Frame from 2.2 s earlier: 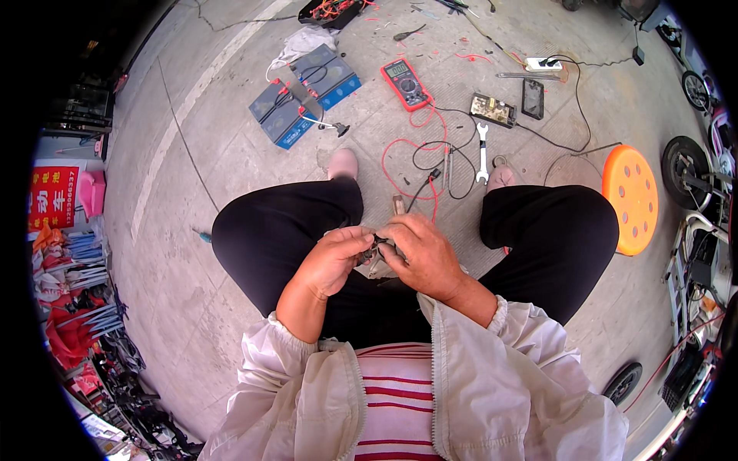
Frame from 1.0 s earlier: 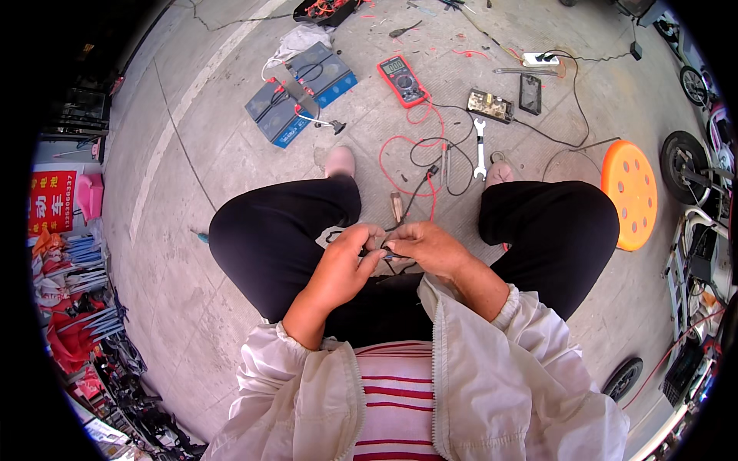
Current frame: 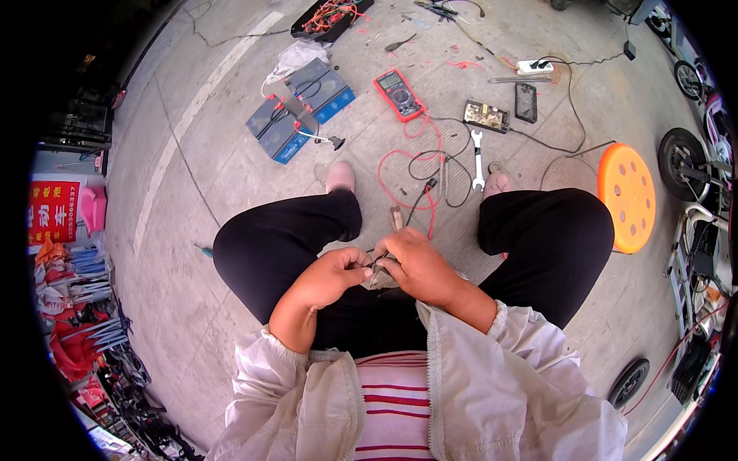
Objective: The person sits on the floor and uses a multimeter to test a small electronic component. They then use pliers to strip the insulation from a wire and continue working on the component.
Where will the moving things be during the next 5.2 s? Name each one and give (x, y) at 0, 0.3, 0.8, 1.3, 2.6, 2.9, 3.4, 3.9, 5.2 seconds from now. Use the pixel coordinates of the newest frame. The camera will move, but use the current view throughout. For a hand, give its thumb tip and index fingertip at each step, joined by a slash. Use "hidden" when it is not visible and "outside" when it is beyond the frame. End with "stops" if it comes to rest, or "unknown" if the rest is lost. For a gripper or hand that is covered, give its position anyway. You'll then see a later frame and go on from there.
black cable: (377, 265) (377, 252) (371, 252) (369, 252) (395, 241) (397, 238) (402, 234) (367, 191) (368, 96)
left hand: (371, 272)/(373, 269) (363, 245)/(369, 253) (366, 251)/(370, 255) (368, 249)/(366, 255) (369, 235)/(372, 227) (375, 227)/(376, 217) (377, 224)/(375, 217) (313, 152)/(317, 154) (339, 113)/(347, 109)
right hand: (386, 263)/(385, 248) (393, 254)/(391, 240) (375, 267)/(378, 262) (379, 262)/(371, 254) (400, 232)/(401, 226) (404, 228)/(405, 220) (402, 228)/(402, 219) (443, 186)/(437, 186) (464, 159)/(470, 162)

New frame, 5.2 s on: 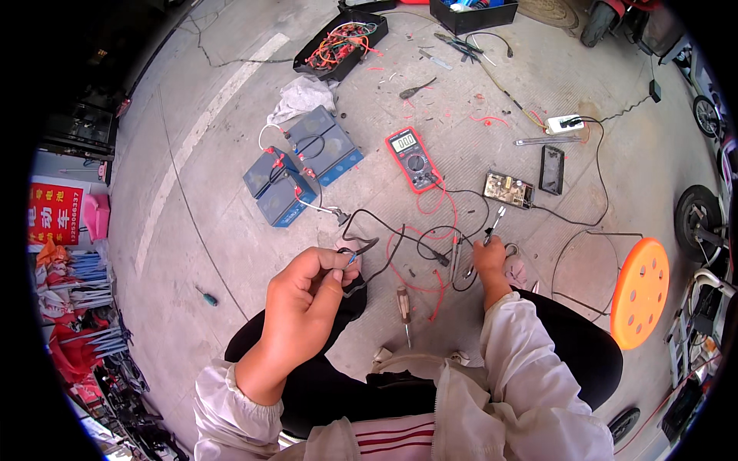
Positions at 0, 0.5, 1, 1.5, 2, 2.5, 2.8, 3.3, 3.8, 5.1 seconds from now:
black cable: (375, 244) (396, 307) (392, 346) (383, 320) (386, 353) (379, 344) (379, 355) (370, 356) (383, 366) (450, 265)
silver open-end wrench: (487, 239) (445, 348) (422, 373) (414, 361) (432, 409) (445, 359) (468, 377) (478, 393) (531, 379) (510, 254)
strip of black electrical tape: (489, 232) (452, 288) (429, 329) (423, 330) (424, 343) (424, 336) (435, 333) (428, 344) (468, 339) (498, 250)
left hand: (339, 271)/(349, 264) (386, 303)/(388, 300) (422, 348)/(422, 330) (408, 335)/(409, 333) (399, 334)/(396, 335) (392, 342)/(388, 346) (394, 341)/(390, 345) (372, 336)/(369, 339) (397, 346)/(393, 350) (476, 255)/(474, 258)
right hand: (479, 241)/(485, 245) (441, 324)/(451, 333) (430, 359)/(439, 367) (423, 353)/(426, 341) (455, 383)/(422, 386) (462, 342)/(453, 345) (468, 358)/(455, 356) (478, 378)/(459, 378) (533, 365)/(518, 363) (524, 294)/(533, 290)

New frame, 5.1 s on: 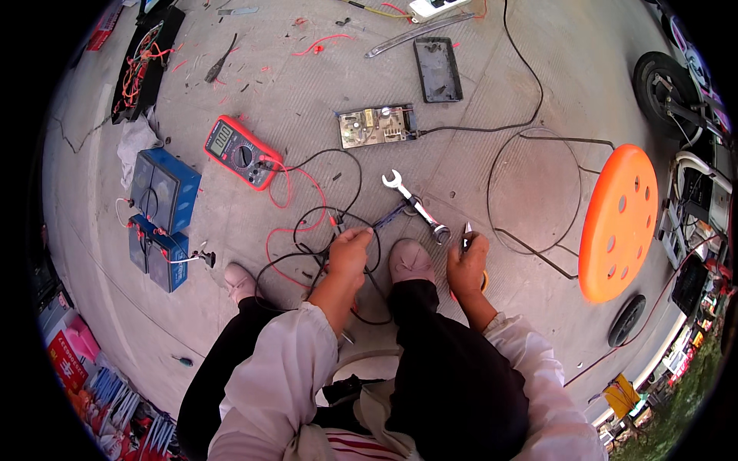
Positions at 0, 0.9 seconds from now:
black cable: (340, 256) (335, 272)
red-handled scissors: (467, 244) (451, 260)
left hand: (369, 228)/(369, 232) (377, 243)/(376, 244)
right hand: (456, 247)/(466, 238) (442, 269)/(456, 273)

